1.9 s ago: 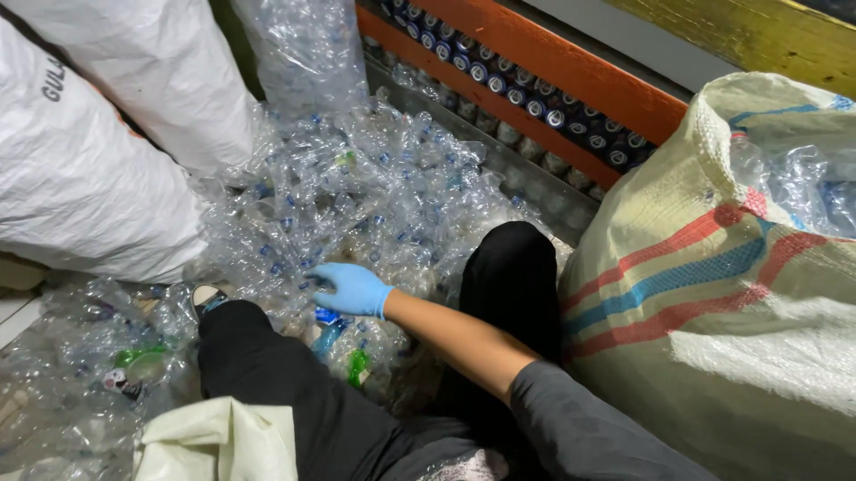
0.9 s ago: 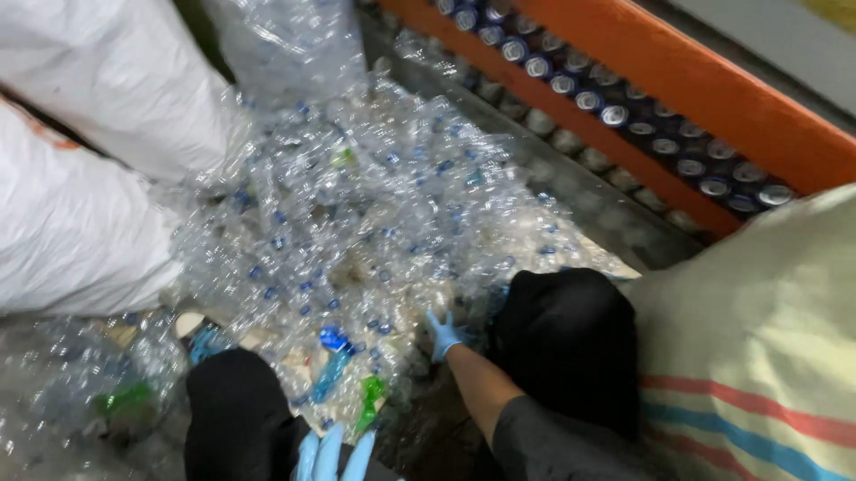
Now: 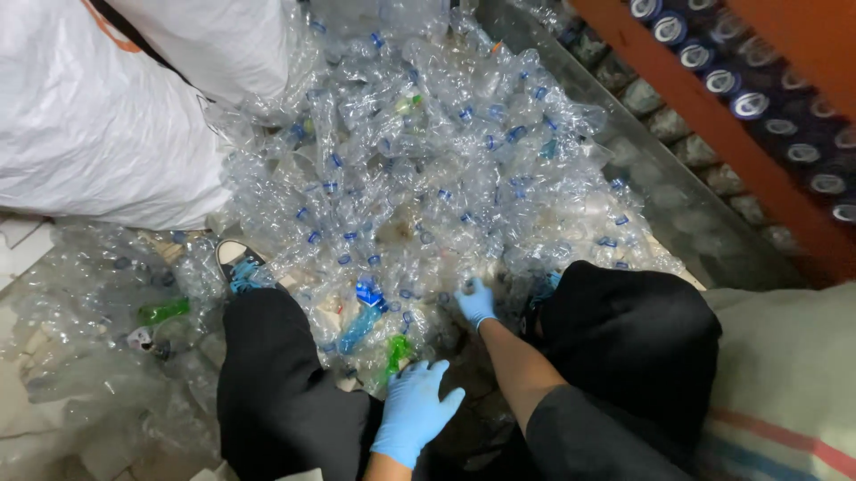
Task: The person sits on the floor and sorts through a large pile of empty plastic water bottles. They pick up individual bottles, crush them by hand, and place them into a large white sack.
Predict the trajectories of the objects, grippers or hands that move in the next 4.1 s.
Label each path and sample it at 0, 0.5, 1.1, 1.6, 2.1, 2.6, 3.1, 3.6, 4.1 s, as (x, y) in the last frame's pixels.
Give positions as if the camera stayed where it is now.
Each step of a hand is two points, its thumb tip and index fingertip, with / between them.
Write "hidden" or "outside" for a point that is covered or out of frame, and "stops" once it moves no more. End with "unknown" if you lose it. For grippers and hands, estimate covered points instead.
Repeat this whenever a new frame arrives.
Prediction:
clear plastic bottle with green neck ring: (465, 278) (457, 267) (458, 386) (477, 430) (476, 418) (472, 433) (472, 415) (465, 396) outside
left hand: (456, 393)/(442, 363) (460, 376)/(429, 333) (499, 455)/(431, 377) outside/(499, 406) (459, 411)/(487, 414) (446, 431)/(481, 456) (458, 426)/(466, 420) (464, 411)/(445, 369) outside
right hand: (457, 292)/(466, 285) (469, 243)/(465, 243) (487, 427)/(475, 412) (500, 392)/(491, 318) (494, 388)/(469, 354) (490, 407)/(470, 354) (472, 378)/(477, 370) (475, 371)/(480, 340) outside

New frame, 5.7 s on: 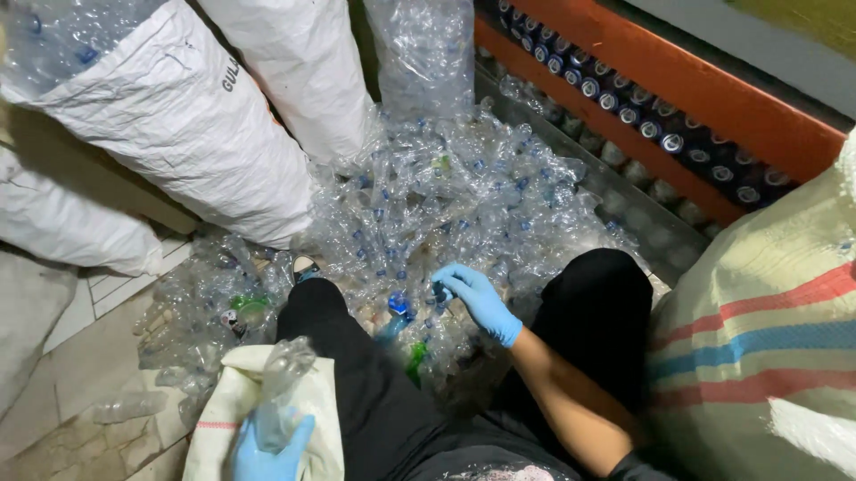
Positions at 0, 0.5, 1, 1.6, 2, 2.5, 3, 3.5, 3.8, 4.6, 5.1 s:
clear plastic bottle with blue neck ring: hidden hidden hidden hidden hidden (486, 328) (448, 290) (427, 292) (422, 313) (423, 327) (415, 323)
right hand: (444, 277)/(434, 275) (441, 279)/(432, 281) (418, 272)/(417, 278) (460, 341)/(477, 307) (476, 328)/(497, 326) (471, 334)/(484, 335) (449, 303)/(455, 289) (418, 282)/(419, 275) (420, 306)/(439, 315) (423, 332)/(396, 311) (406, 322)/(404, 305)

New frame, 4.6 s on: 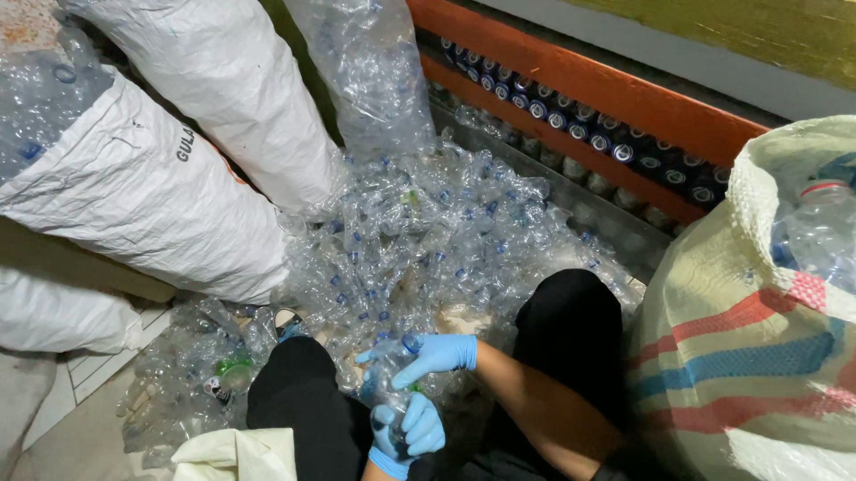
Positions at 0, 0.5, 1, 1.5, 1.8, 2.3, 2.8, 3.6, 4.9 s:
clear plastic bottle with blue neck ring: (395, 385) (399, 372) (393, 378) (390, 404) (405, 389) (407, 391) (401, 378) (400, 388) (411, 386)
left hand: (393, 410)/(406, 416) (434, 386)/(435, 379) (418, 391)/(424, 402) (407, 405)/(413, 425) (432, 394)/(434, 405) (435, 393)/(446, 408) (427, 386)/(425, 379) (383, 384)/(436, 393) (400, 374)/(431, 379)
right hand: (390, 394)/(366, 372) (385, 376)/(381, 359) (384, 382)/(382, 362) (390, 383)/(371, 374) (393, 387)/(379, 371) (396, 392)/(381, 375) (386, 385)/(376, 360) (394, 362)/(353, 340) (399, 364)/(396, 358)

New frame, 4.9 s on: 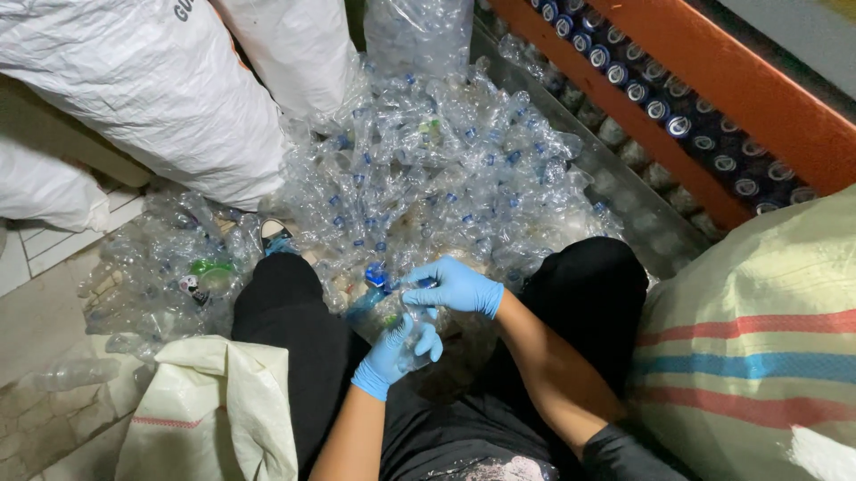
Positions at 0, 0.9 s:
clear plastic bottle with blue neck ring: (413, 325) (429, 335)
left hand: (402, 311)/(431, 321) (408, 330)/(428, 358)
right hand: (406, 301)/(403, 294) (446, 270)/(400, 271)

